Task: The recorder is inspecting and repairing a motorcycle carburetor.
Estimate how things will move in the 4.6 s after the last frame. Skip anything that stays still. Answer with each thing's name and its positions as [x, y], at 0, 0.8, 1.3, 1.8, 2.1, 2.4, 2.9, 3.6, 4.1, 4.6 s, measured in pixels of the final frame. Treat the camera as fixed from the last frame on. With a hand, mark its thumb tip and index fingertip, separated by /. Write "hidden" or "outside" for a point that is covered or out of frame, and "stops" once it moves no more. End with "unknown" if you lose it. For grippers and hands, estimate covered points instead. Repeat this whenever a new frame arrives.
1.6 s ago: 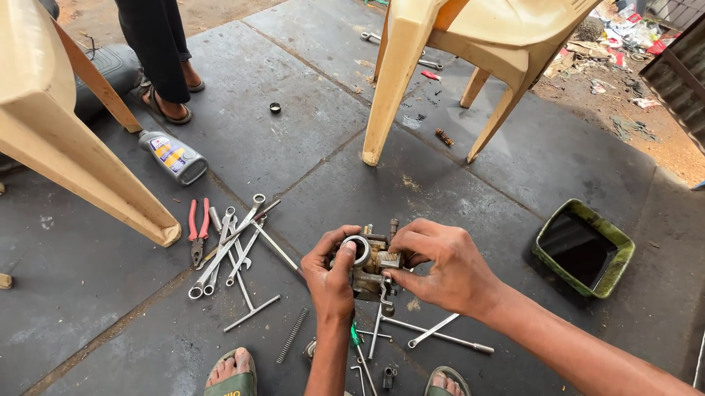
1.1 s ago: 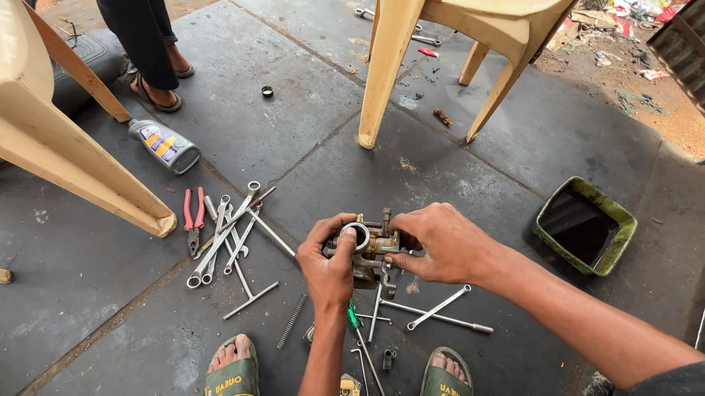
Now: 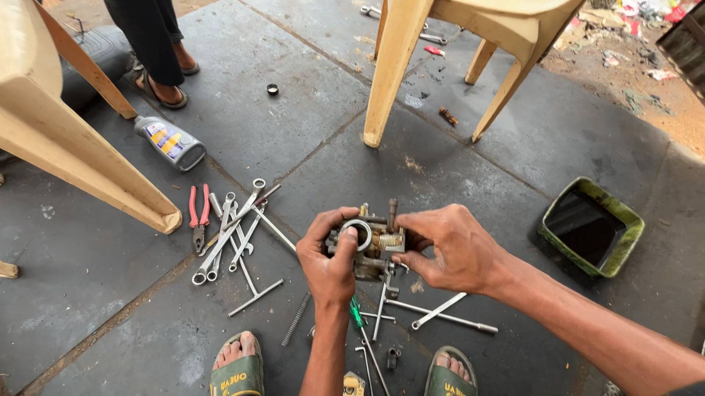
metal carburetor body: [367, 245] [382, 254] [382, 254] [382, 254] [376, 251] [369, 252] [372, 255] [368, 256] stops
flat metal throttle lever: [398, 240] [412, 256] [413, 254] [412, 254] [408, 251] [397, 244] [405, 248] [398, 251] [397, 244] [395, 246]
left hand: [351, 232]/[356, 212] [382, 249]/[377, 221] [381, 246]/[376, 222] [380, 245]/[374, 221] [368, 240]/[365, 219] [351, 230]/[353, 217] [353, 229]/[363, 219] [352, 230]/[361, 218] [348, 229]/[359, 219] [346, 233]/[358, 220]
right hand: [401, 261]/[395, 237] [398, 240]/[397, 216] [398, 239]/[394, 215] [397, 237]/[392, 215] [399, 238]/[392, 215] [403, 268]/[402, 229] [402, 268]/[397, 240] [403, 264]/[391, 247] [396, 264]/[397, 243] [391, 263]/[401, 246]

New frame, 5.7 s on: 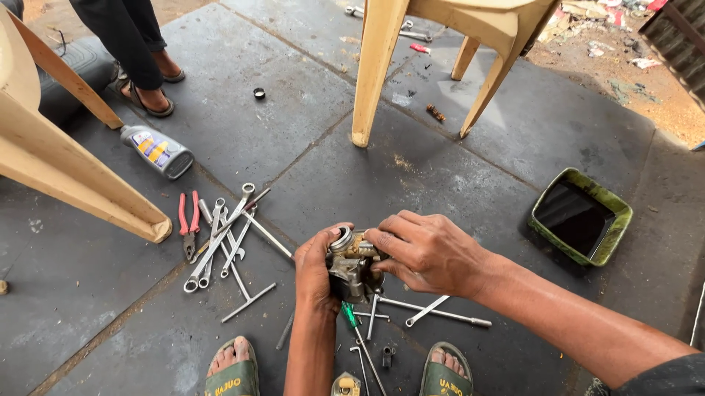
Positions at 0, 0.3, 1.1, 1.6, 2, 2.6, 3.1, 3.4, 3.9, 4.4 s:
flat metal throttle lever: [376, 249] [376, 246] [381, 240] [382, 251] [372, 239] [385, 249] [388, 249] [389, 251] [392, 253] [421, 223]
short coiled return spring: [366, 249] [366, 246] [369, 243] [369, 250] [371, 249] [373, 248] [375, 248] [376, 248] [379, 251] [418, 224]
left hand: [332, 231]/[350, 227] [329, 230]/[344, 224] [332, 231]/[346, 223] [336, 232]/[356, 228] [322, 228]/[341, 221] [338, 232]/[355, 227] [340, 231]/[356, 225] [341, 229]/[359, 224] [342, 231]/[359, 224] [315, 231]/[333, 220]
right hand: [379, 272]/[367, 236] [377, 267]/[369, 235] [379, 262]/[379, 237] [386, 278]/[378, 235] [377, 270]/[404, 246] [391, 270]/[379, 232] [392, 268]/[384, 231] [395, 270]/[382, 233] [397, 269]/[388, 240] [421, 244]/[414, 214]

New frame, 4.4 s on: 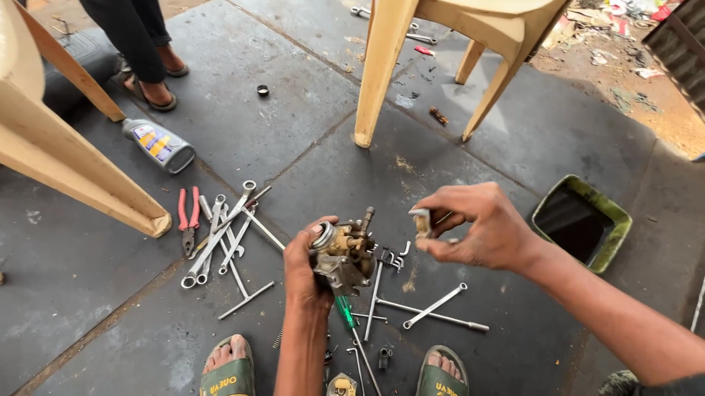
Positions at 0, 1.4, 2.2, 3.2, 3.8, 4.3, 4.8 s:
metal carburetor body: [344, 254] [340, 264] [346, 255] [363, 256] stops
flat metal throttle lever: [423, 223] [376, 312] [383, 340] stops
short coiled return spring: [420, 224] [382, 289] stops
left hand: [315, 230]/[333, 220] [317, 240]/[339, 226] [325, 235]/[341, 226] [331, 225]/[353, 223] [331, 231]/[350, 223] stops
right hand: [422, 244]/[416, 214] [375, 324]/[373, 316] [397, 206]/[389, 219] [389, 259]/[401, 254] [394, 263]/[397, 253] [390, 250]/[406, 257] [393, 268]/[393, 251]

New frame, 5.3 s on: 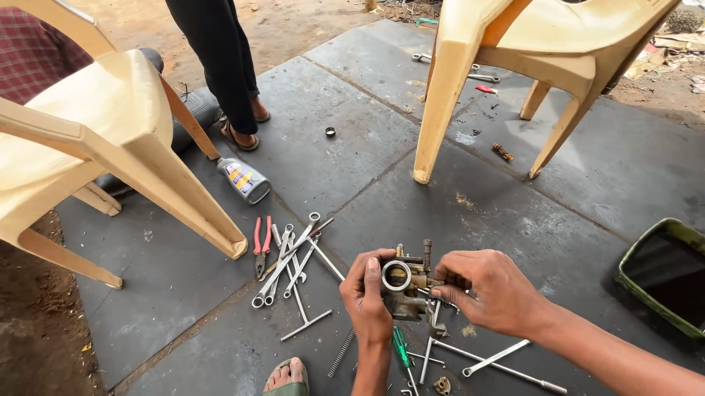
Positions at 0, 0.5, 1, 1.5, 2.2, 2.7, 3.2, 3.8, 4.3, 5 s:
metal carburetor body: [404, 286] [402, 287] [408, 288] [416, 294] [416, 293] [417, 295] [417, 294] [421, 295] [417, 292] [407, 287]
left hand: [372, 259]/[393, 254] [373, 258]/[394, 255] [377, 264]/[396, 257] [386, 272]/[403, 259] [386, 271]/[403, 259] [387, 271]/[403, 260] [387, 272]/[403, 258] [392, 269]/[408, 260] [386, 266]/[405, 259] [373, 261]/[394, 256]
right hand: [432, 293]/[443, 283] [436, 290]/[439, 284] [440, 282]/[454, 299] [446, 286]/[460, 306] [441, 293]/[454, 295] [444, 285]/[463, 310] [445, 302]/[456, 298] [445, 294]/[454, 310] [449, 302]/[449, 286] [435, 292]/[435, 281]

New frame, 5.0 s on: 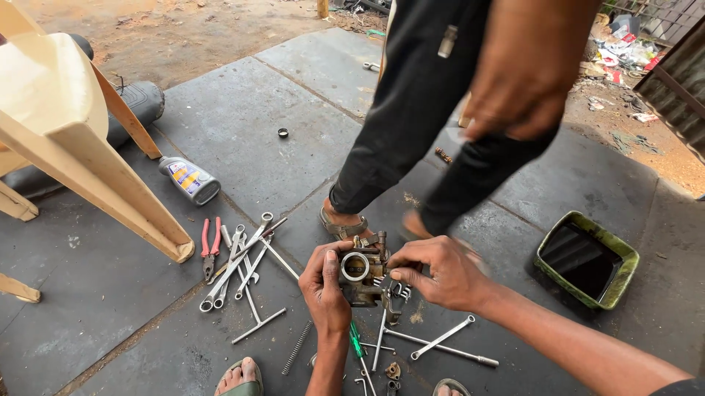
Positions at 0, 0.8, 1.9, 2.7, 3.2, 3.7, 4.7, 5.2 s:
metal carburetor body: [362, 274] [357, 285] [339, 278] [364, 276] stops
short coiled return spring: [392, 318] [392, 318] [412, 261] [419, 277] [398, 277] [391, 274] stops
left hand: [330, 250]/[350, 246] [330, 261]/[347, 257] [321, 257]/[329, 254] [343, 248]/[354, 243] [346, 252]/[352, 246] [348, 255]/[351, 246] [347, 255]/[351, 248] [353, 255]/[355, 247]
right hand: [390, 278]/[389, 268] [390, 258]/[399, 267] [420, 260]/[409, 254] [426, 267]/[408, 264] [409, 278]/[402, 273] [401, 289]/[397, 273] [395, 285]/[394, 268] [398, 269]/[403, 266]

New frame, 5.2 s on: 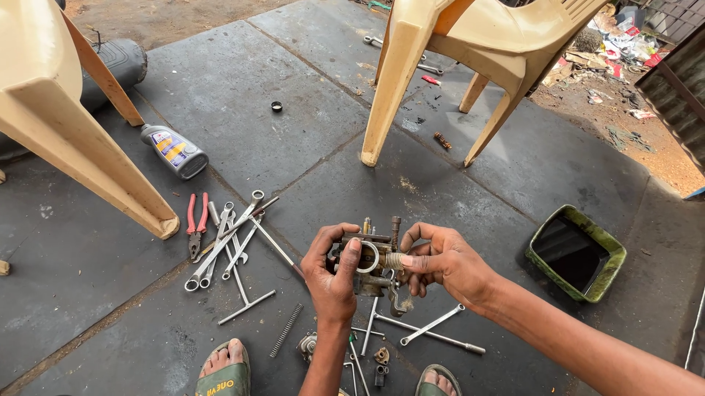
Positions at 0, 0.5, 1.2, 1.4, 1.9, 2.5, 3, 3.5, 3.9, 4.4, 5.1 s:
metal carburetor body: [370, 263] [372, 266] [359, 266] [349, 264] [341, 265] [341, 268] [336, 270] [341, 265] [348, 263] stops
flat metal throttle lever: [381, 355] [381, 355] [381, 355] [381, 355] [381, 355] [381, 355] [378, 351] [399, 272] [412, 254] [417, 255] [411, 255]
short coiled return spring: [395, 261] [396, 264] [377, 261] [369, 258] [362, 258] [363, 264] [358, 266] [361, 263] [370, 261] [373, 260] [377, 262]
left hand: [356, 241]/[357, 232] [362, 244]/[360, 235] [347, 246]/[346, 238] [329, 242]/[335, 234] [321, 241]/[330, 236] [325, 245]/[333, 239] [320, 248]/[327, 242] [323, 242]/[330, 235] [330, 240]/[337, 232] stops
right hand: [401, 256]/[405, 253] [401, 255]/[408, 254] [382, 254]/[395, 243] [373, 260]/[380, 246] [377, 227]/[378, 234] [416, 319]/[409, 313] [376, 367]/[383, 355] [406, 268]/[400, 264] [428, 250]/[404, 245] [438, 251]/[420, 246] [430, 252]/[426, 242]

